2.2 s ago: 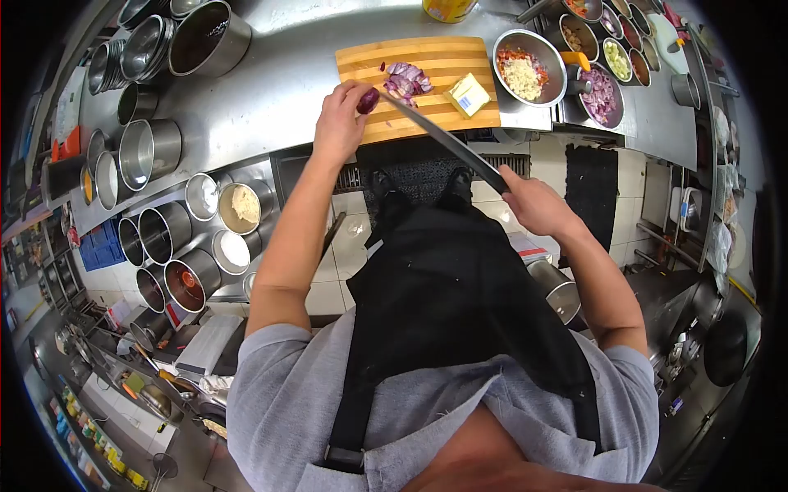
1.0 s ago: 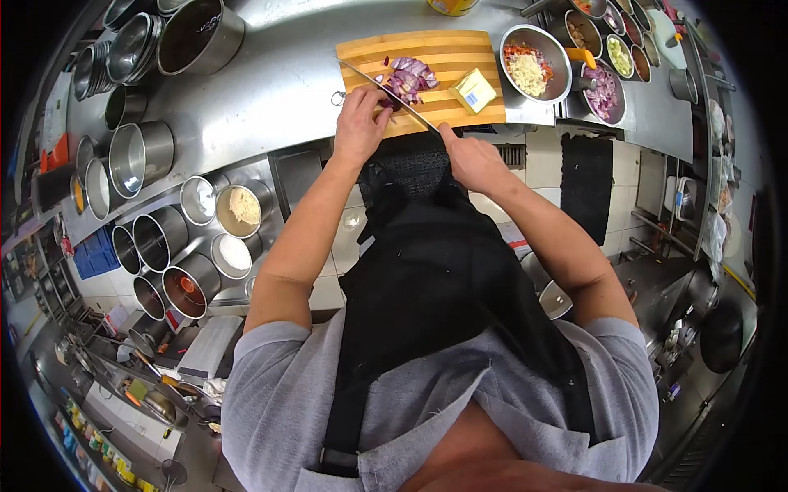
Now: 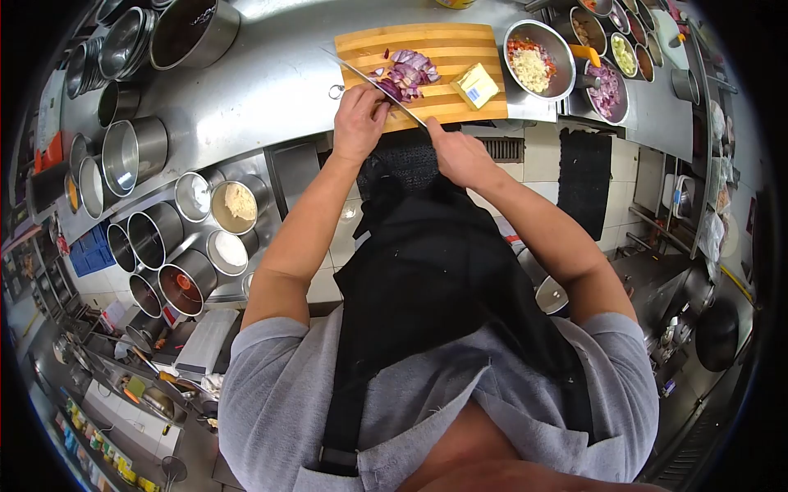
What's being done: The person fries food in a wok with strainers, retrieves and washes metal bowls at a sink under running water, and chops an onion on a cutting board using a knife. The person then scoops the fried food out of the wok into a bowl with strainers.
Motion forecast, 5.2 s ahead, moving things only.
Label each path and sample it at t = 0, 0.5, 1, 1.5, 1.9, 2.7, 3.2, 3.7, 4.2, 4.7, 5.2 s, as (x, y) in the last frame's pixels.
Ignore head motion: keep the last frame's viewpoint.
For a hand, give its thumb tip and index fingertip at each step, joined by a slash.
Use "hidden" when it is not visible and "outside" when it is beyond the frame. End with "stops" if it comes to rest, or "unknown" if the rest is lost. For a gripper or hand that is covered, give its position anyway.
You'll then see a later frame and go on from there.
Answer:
long knife with orange handle: (399, 105) (483, 114) (479, 117) (524, 131) (635, 167) (589, 194) (558, 169) (656, 168) (667, 160) (646, 133) (365, 51)
pile of chopped red onion: (409, 73) (415, 69) (419, 62) (397, 62) (530, 46) (540, 57) stops
left hand: (385, 106)/(382, 97) (418, 82)/(401, 51) (448, 64)/(440, 46) (426, 51)/(422, 42) (564, 46)/(561, 36) (396, 68)/(398, 61) (448, 57)/(447, 48) (455, 74)/(467, 68) (447, 72)/(447, 59) (536, 69)/(518, 30) (318, 373)/(305, 370)
right hand: (448, 151)/(440, 133) (479, 148)/(486, 136) (431, 143)/(427, 129) (435, 148)/(432, 133) (569, 159)/(571, 148) (531, 191)/(523, 189) (517, 178)/(508, 173) (622, 183)/(617, 176) (620, 163)/(614, 152) (611, 139)/(604, 109) (380, 46)/(360, 23)

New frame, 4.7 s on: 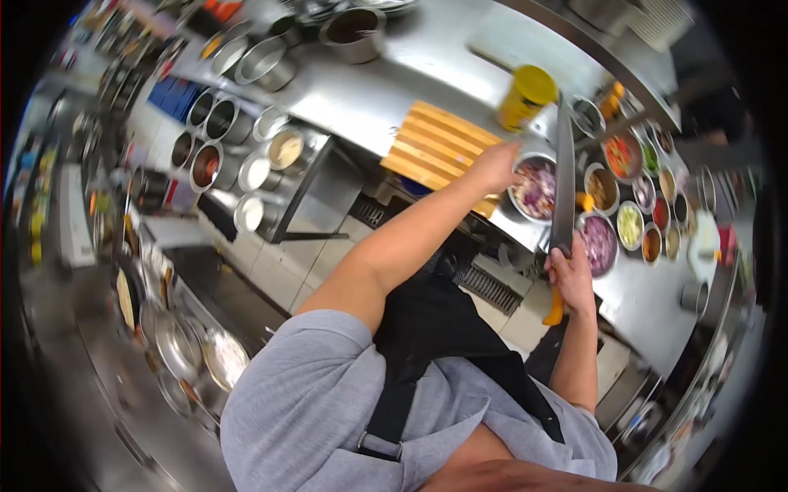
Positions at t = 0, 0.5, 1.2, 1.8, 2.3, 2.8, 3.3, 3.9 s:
long knife with orange handle: (563, 215) (425, 117) (218, 164) hidden hidden hidden hidden hidden
fine mesh strainer with metal handle: hidden (151, 320) (151, 320) (151, 320) (151, 320) (151, 320) (151, 320) (132, 312)
left hand: (517, 175)/(518, 143) (227, 287)/(221, 279) (186, 303)/(184, 298) (149, 255)/(150, 245) (127, 238)/(129, 232) (120, 244)/(120, 240) (135, 263)/(137, 271) (133, 272)/(135, 268)
right hand: (554, 251)/(560, 226) (442, 127)/(442, 105) (214, 197)/(206, 194) (85, 197)/(83, 197) (68, 222)/(67, 223) (124, 194)/(126, 197) (135, 253)/(136, 259) (116, 258)/(119, 262)

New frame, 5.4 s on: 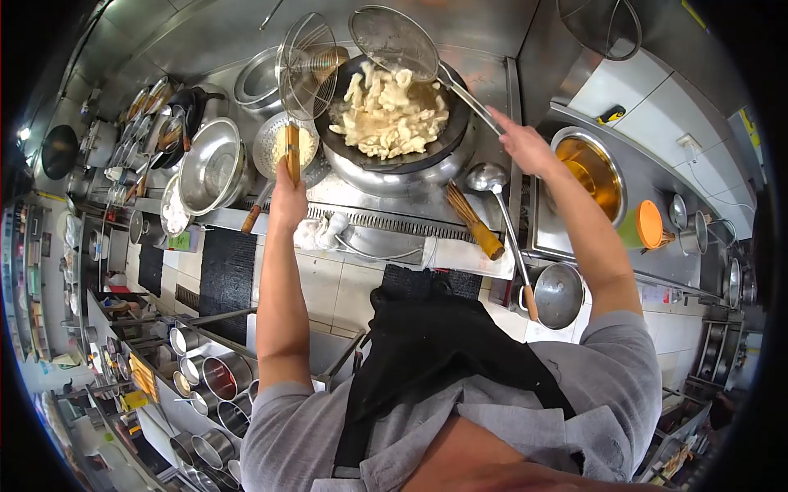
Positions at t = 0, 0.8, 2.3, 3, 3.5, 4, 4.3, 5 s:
fine mesh strainer with metal handle: (395, 44) (411, 108) (308, 73) (305, 57) (303, 46) (440, 99) (398, 106) (370, 74)
wire skimmer with wooden handle: (307, 68) (360, 90) (282, 102) hidden hidden hidden hidden (279, 88)
left hand: (299, 185)/(284, 159) (313, 182)/(303, 158) (281, 189)/(278, 182) (214, 240)/(194, 226) (215, 217)/(192, 202) (307, 162)/(300, 134) (317, 159)/(319, 128) (282, 195)/(267, 170)
right hand: (505, 142)/(490, 108) (474, 149)/(465, 141) (337, 148)/(340, 132) (249, 195)/(236, 171) (339, 151)/(343, 122) (486, 157)/(484, 138) (436, 161)/(429, 153) (410, 167)/(411, 147)

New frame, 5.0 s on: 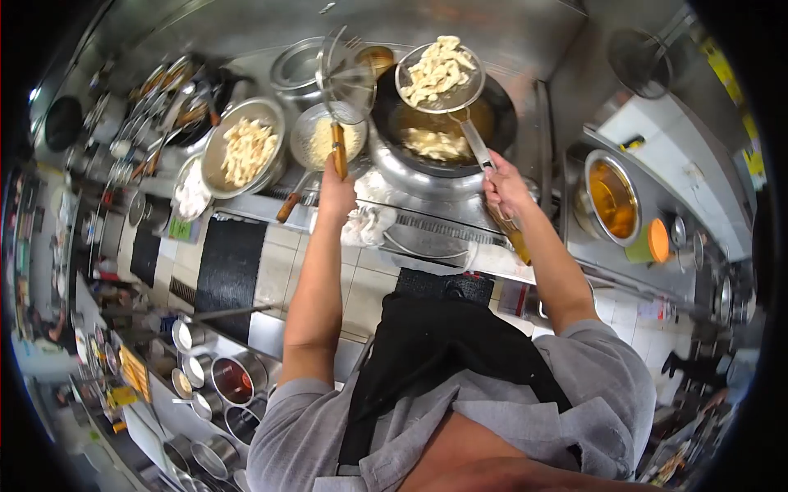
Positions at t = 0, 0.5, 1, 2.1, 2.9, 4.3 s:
fine mesh strainer with metal handle: (440, 77) (259, 106) (305, 59) (452, 109) (377, 75) (502, 106)
wire skimmer with wooden handle: (342, 74) (189, 131) (187, 131) (434, 71) (247, 71) (305, 60)
left hand: (352, 180)/(335, 153) (224, 222)/(202, 202) (232, 220)/(209, 203) (395, 148)/(392, 113) (276, 179)/(251, 155) (310, 185)/(294, 155)
right hand: (484, 170)/(482, 151) (324, 174)/(319, 154) (349, 135)/(353, 116) (482, 167)/(476, 159) (436, 160)/(429, 142) (532, 184)/(532, 161)

